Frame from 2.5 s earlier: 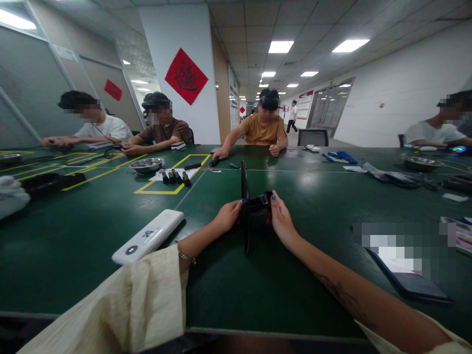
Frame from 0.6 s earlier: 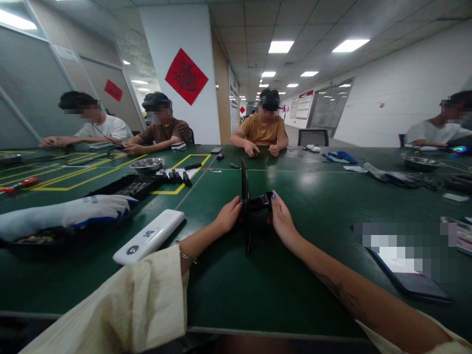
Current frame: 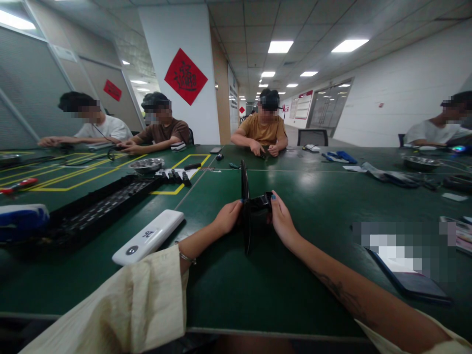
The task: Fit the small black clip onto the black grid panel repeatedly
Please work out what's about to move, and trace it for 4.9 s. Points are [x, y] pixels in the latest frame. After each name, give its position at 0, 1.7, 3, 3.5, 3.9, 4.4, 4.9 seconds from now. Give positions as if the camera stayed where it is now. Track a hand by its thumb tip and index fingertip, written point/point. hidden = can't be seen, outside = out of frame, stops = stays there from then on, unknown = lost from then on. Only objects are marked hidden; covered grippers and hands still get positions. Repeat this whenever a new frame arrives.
black grid panel: [246, 207] [246, 210] [247, 220] [249, 217] [252, 219] [261, 219] [305, 199]
small black clip: [261, 207] [261, 207] [266, 199] [262, 195] [256, 195] [264, 196] [308, 184]
right hand: [273, 200]/[271, 190] [268, 200]/[272, 189] [267, 194]/[262, 182] [259, 195]/[256, 184] [235, 230]/[236, 217] [230, 247]/[230, 224] [279, 204]/[279, 200]

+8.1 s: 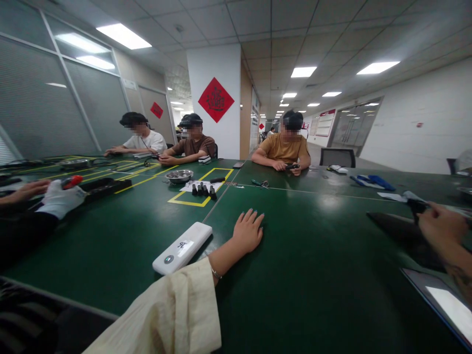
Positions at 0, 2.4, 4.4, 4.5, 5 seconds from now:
black grid panel: [407, 237] [376, 215] [295, 244] stops
small black clip: [418, 209] [255, 245] stops
left hand: [262, 229]/[263, 215] [260, 229]/[258, 220] [248, 211]/[254, 213] stops
right hand: [426, 207]/[430, 205] [345, 204]/[360, 194] [389, 217]/[388, 224] [362, 210]/[357, 209] [312, 224]/[306, 215]

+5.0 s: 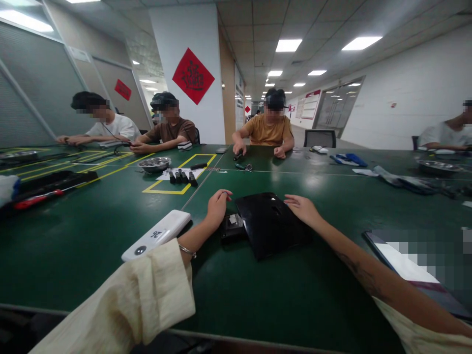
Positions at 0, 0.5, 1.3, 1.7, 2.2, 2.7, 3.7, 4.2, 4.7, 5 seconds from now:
small black clip: [233, 227] [233, 231] [277, 198] [271, 200] [274, 201] [274, 201] [271, 198] [271, 196] [271, 199] [276, 197]
left hand: [226, 194]/[231, 195] [221, 195]/[226, 194] [226, 200]/[227, 194] [227, 200]/[229, 197] [227, 201]/[228, 195] [227, 201]/[229, 196] [253, 209]/[258, 218] [254, 207]/[254, 218] [249, 203]/[251, 213] [239, 200]/[242, 203]
right hand: [290, 202]/[285, 195] [232, 260]/[221, 240] [281, 192]/[279, 183] [273, 198]/[271, 189] [286, 201]/[291, 202] [288, 208]/[285, 207] [261, 213]/[256, 212] [261, 211]/[255, 210] [267, 205]/[265, 180] [280, 197]/[271, 180]

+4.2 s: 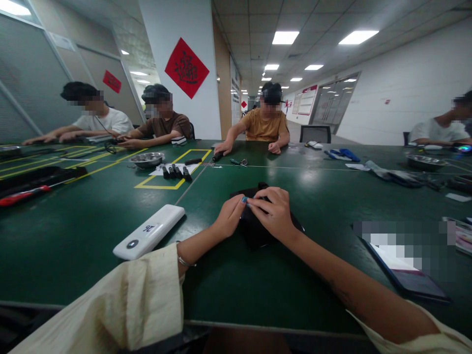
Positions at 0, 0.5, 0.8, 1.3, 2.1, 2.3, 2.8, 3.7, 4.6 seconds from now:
black grid panel: [263, 217] [265, 217] [266, 217] [263, 209] [260, 199] [260, 201] [258, 202] [250, 204] [249, 206]
small black clip: [263, 190] [263, 192] [268, 191] [272, 197] [278, 205] [279, 207] [277, 200] [267, 204] [267, 205]
left hand: [246, 200]/[246, 211] [240, 197]/[243, 207] [232, 194]/[235, 197] [236, 187]/[239, 190] [246, 200]/[248, 201] [246, 200]/[246, 202] [246, 201]/[246, 203] [245, 199]/[247, 206] [247, 200]/[250, 208]
right hand: [252, 204]/[247, 203] [258, 198]/[256, 174] [271, 190]/[263, 174] unknown

